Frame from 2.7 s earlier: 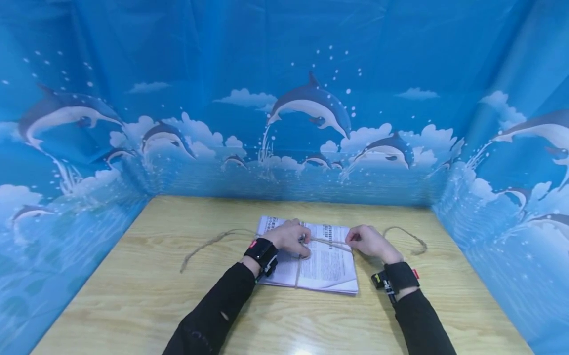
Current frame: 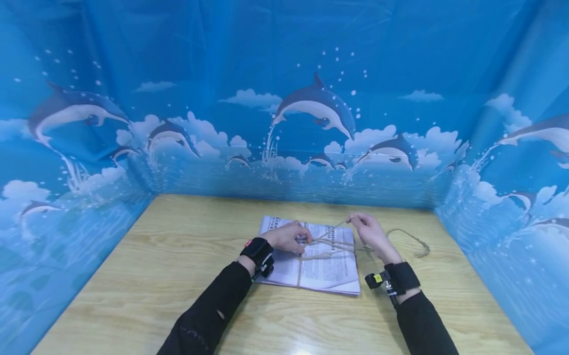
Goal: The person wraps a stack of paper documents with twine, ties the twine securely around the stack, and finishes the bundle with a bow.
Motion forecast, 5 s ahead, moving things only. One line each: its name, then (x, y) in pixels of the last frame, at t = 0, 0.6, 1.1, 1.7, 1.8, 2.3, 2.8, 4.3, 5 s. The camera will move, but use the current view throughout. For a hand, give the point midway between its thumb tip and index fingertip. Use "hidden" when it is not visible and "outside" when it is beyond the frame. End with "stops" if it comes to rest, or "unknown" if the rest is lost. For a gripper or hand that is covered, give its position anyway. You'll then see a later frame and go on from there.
left hand: (305, 250) (306, 251) (309, 250) (308, 250) (310, 246) (317, 240) (321, 244) (255, 223) (231, 236)
right hand: (347, 221) (356, 239) (357, 213) (364, 232) (367, 233) (370, 238) (369, 237) (363, 238) (358, 247)

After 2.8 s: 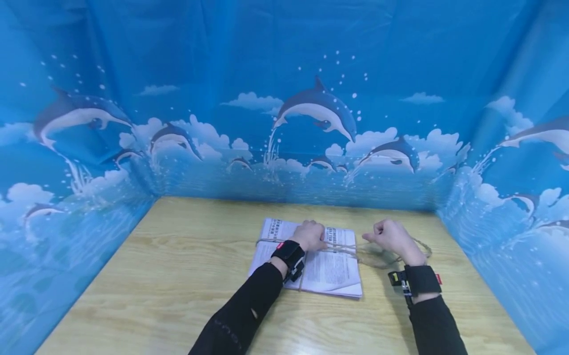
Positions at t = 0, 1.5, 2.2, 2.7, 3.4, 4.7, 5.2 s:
left hand: (323, 246) (257, 225) (233, 238) (259, 238) (257, 244) (259, 242) (261, 230)
right hand: (371, 239) (365, 240) (360, 249) (353, 240) (356, 264) (342, 241) (331, 242)

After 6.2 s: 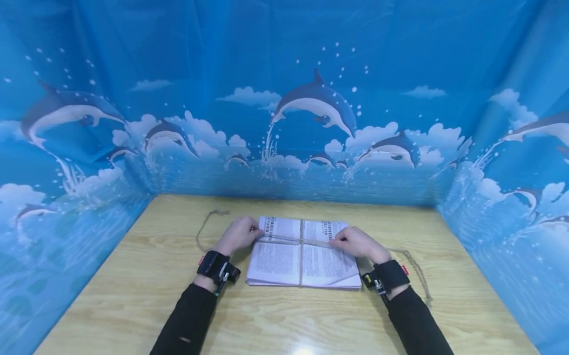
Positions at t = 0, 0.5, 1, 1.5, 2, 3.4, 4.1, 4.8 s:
left hand: (260, 236) (252, 246) (246, 243) (246, 242) (252, 259) (257, 238) stops
right hand: (335, 246) (337, 245) (335, 244) (331, 254) (342, 251) (329, 237) stops

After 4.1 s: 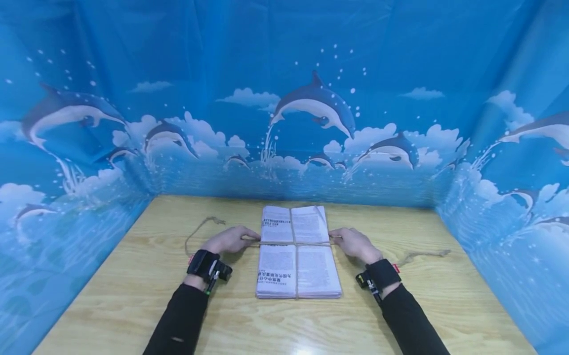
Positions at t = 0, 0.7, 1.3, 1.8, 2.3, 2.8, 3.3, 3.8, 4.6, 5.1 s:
left hand: (256, 240) (257, 238) (250, 240) (246, 243) (249, 239) (250, 241) (251, 232) (257, 204) (292, 218) (293, 220)
right hand: (329, 237) (330, 238) (337, 239) (338, 234) (332, 217) (330, 213) (315, 217) (310, 218) (295, 219) (295, 220)

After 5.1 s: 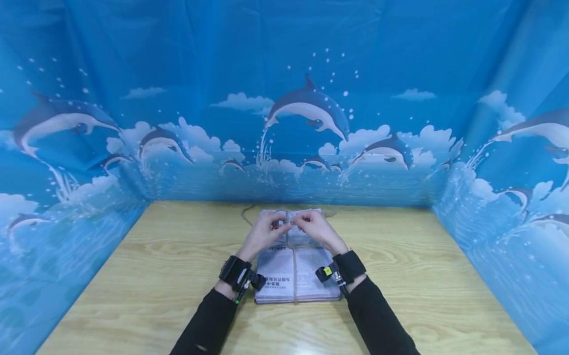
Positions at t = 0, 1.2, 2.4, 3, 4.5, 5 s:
left hand: (289, 223) (285, 236) (279, 221) (265, 214) (236, 232) (273, 235)
right hand: (292, 223) (293, 216) (294, 220) (306, 210) (359, 215) (313, 226)

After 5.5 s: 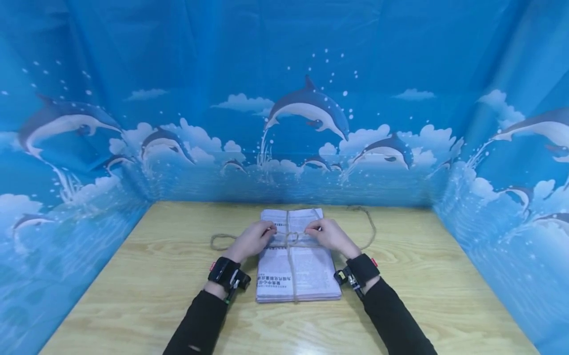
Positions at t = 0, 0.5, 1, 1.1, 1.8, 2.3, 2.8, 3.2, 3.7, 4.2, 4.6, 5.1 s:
left hand: (274, 235) (266, 245) (258, 252) (257, 254) (259, 244) (258, 249) (270, 249) (278, 236) (285, 229) stops
right hand: (304, 233) (315, 235) (320, 236) (322, 236) (325, 239) (331, 249) (331, 245) (338, 240) (345, 214) (351, 194) (337, 190) (302, 168)

